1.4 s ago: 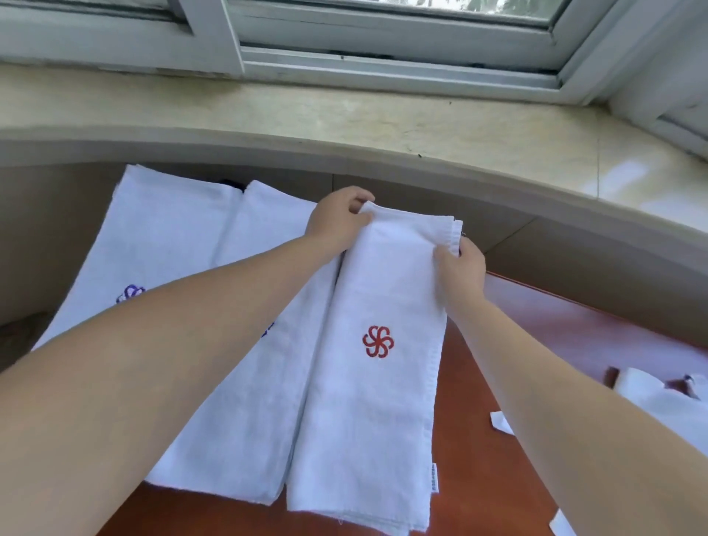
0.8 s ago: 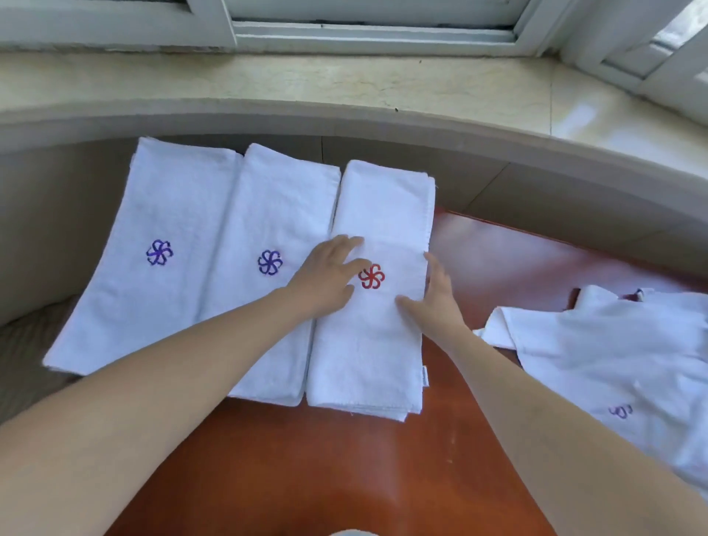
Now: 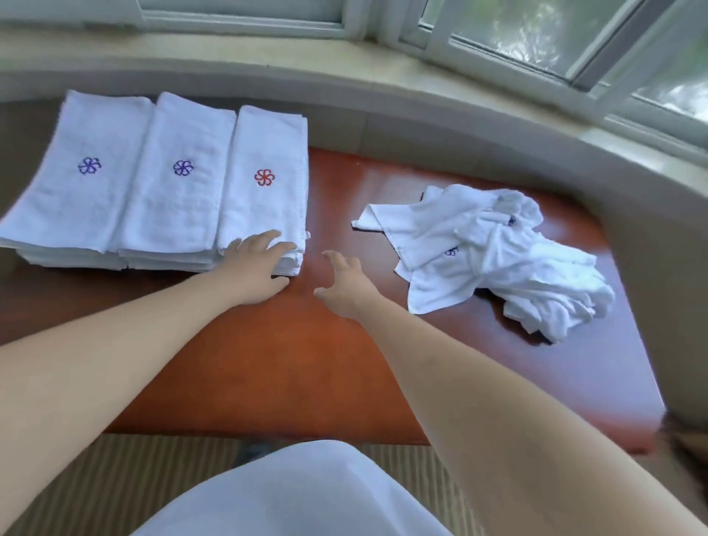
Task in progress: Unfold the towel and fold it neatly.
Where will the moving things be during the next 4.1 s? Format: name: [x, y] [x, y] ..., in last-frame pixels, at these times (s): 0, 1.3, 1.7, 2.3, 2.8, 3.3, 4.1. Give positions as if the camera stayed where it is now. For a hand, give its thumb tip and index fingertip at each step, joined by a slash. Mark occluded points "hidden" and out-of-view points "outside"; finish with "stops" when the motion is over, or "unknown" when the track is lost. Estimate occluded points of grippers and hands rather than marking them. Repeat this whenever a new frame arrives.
white towel with purple flower: [494, 230] [494, 230] [494, 230] [494, 230] [487, 223] [509, 209] [540, 137]
left hand: [287, 277]/[292, 242] [444, 295]/[451, 264] [455, 277]/[458, 248] [493, 267]/[482, 246] [498, 245]/[495, 245] [547, 195]/[539, 199] outside
right hand: [321, 289]/[326, 253] [465, 304]/[471, 274] [479, 280]/[478, 257] [503, 256]/[495, 238] [510, 244]/[491, 228] [566, 199]/[556, 190] outside

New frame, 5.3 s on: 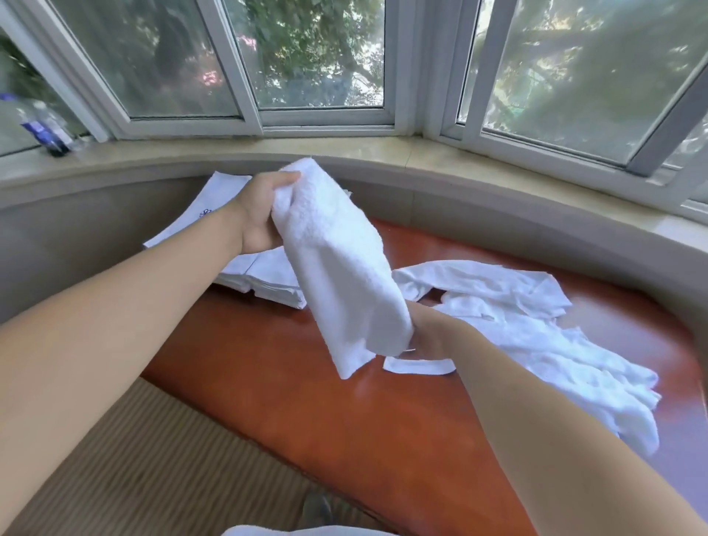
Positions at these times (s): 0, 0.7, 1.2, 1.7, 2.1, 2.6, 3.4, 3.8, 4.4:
white towel with purple flower: [343, 265] [358, 387] [345, 352] [335, 332] [344, 304] [347, 285] [367, 346] [375, 339] [378, 339]
left hand: [302, 183]/[325, 195] [298, 394]/[299, 406] [263, 331]/[271, 337] [233, 313]/[240, 314] [234, 255]/[232, 252] [247, 277]/[251, 260] [260, 272]/[250, 256] [299, 393]/[291, 383] [308, 389]/[301, 388]
right hand: [383, 319]/[379, 327] [441, 404]/[446, 413] [416, 320]/[409, 325] [425, 289]/[418, 292] [431, 240]/[432, 233] [456, 263]/[441, 244] [472, 278]/[480, 259] [439, 404]/[444, 398] [451, 396]/[454, 398]

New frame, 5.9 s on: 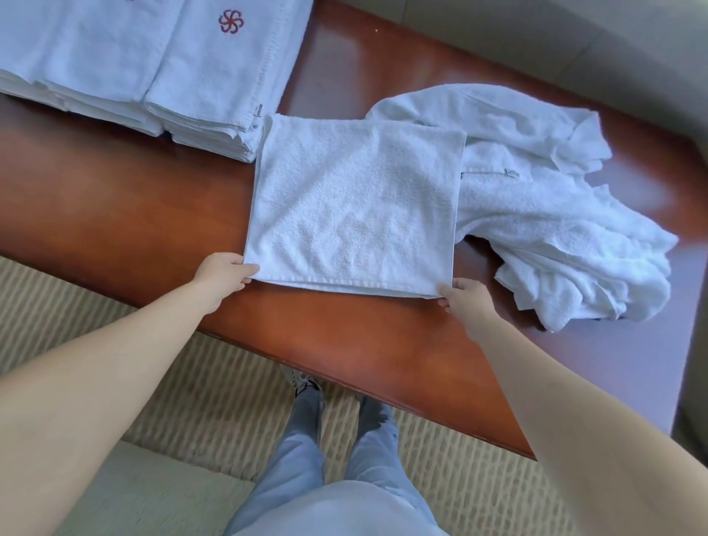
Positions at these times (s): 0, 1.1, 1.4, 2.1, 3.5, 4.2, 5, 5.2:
white towel with purple flower: [356, 207] [381, 166] [399, 89] [356, 333] [348, 310] [348, 297] stops
left hand: [256, 267]/[245, 273] [144, 13]/[122, 11] outside [223, 346]/[227, 343] [242, 266]/[244, 280] [244, 251]/[247, 249] [333, 301]/[334, 269] [327, 301]/[327, 268]
right hand: [443, 290]/[442, 298] [673, 40]/[673, 39] outside [497, 365]/[485, 361] [458, 279]/[461, 291] [454, 266]/[450, 279] [346, 298]/[348, 272] [357, 299]/[364, 271]

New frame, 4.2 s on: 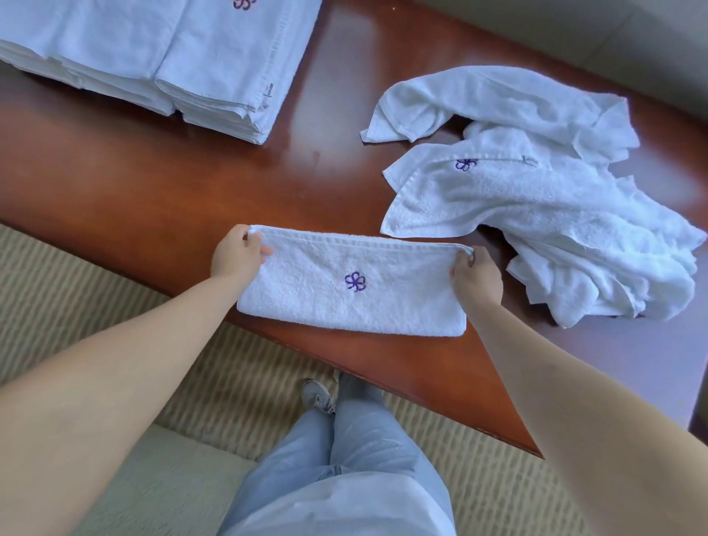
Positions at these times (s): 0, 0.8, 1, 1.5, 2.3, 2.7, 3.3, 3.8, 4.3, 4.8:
white towel with purple flower: [354, 283] [355, 277] [354, 278] [355, 281] [391, 298] [380, 282] [320, 228] [159, 185] outside outside
left hand: [252, 232]/[255, 231] [340, 286]/[341, 255] [333, 286]/[335, 253] [314, 267]/[298, 235] [438, 249]/[449, 240] [450, 246]/[458, 237] [289, 132]/[293, 119] outside outside outside
right hand: [465, 255]/[460, 268] [353, 284]/[356, 258] [363, 285]/[372, 257] [414, 279]/[431, 253] [448, 318]/[451, 317] [471, 317]/[464, 307] [409, 159]/[407, 163] [158, 44]/[182, 58] outside outside

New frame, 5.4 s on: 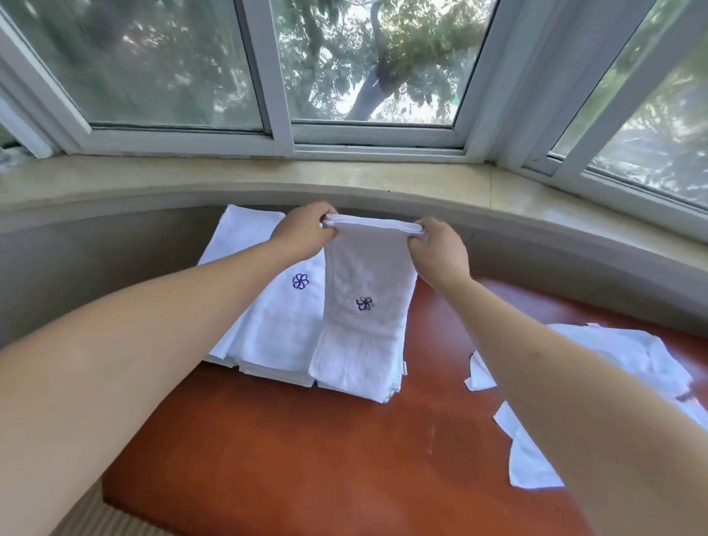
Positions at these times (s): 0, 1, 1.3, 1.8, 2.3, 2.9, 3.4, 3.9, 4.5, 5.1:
left hand: [333, 228]/[336, 223] [356, 238]/[351, 220] [353, 266]/[342, 243] [334, 348]/[334, 345] [333, 360]/[324, 358] [342, 373]/[349, 347] [342, 424]/[345, 389] outside/[323, 483] outside outside
right hand: [420, 237]/[415, 224] [403, 246]/[415, 250] [397, 278]/[401, 284] [368, 364]/[368, 362] [389, 376]/[387, 378] [380, 382]/[381, 359] [382, 431]/[381, 396] outside/[384, 486] outside outside

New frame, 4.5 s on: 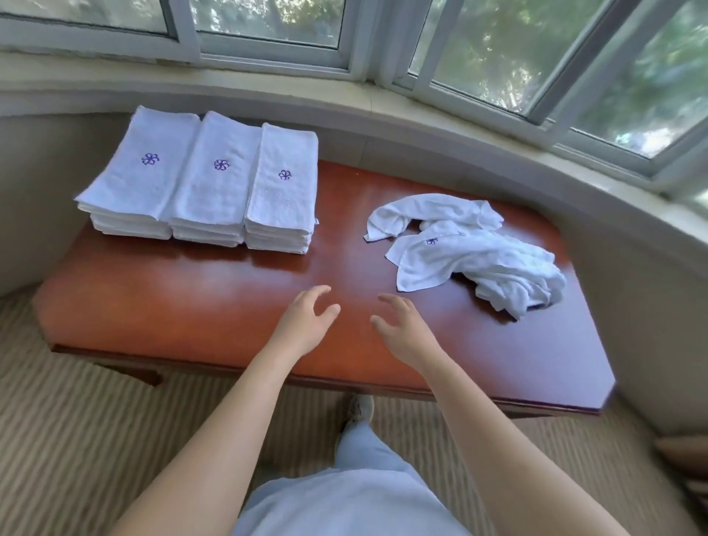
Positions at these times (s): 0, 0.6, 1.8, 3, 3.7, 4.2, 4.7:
white towel with purple flower: [459, 252] [459, 252] [469, 247] [457, 233] [399, 294] [400, 293] [406, 252]
left hand: [336, 305]/[329, 286] [439, 278]/[432, 269] [472, 230]/[469, 232] [443, 222]/[447, 228] [370, 304]/[354, 303] [385, 282]/[381, 287] [378, 213]/[369, 221]
right hand: [373, 318]/[378, 297] [483, 281]/[482, 272] [490, 262]/[483, 258] [539, 144]/[544, 142] [455, 283]/[453, 273] [459, 284]/[457, 286] [483, 232]/[487, 231]

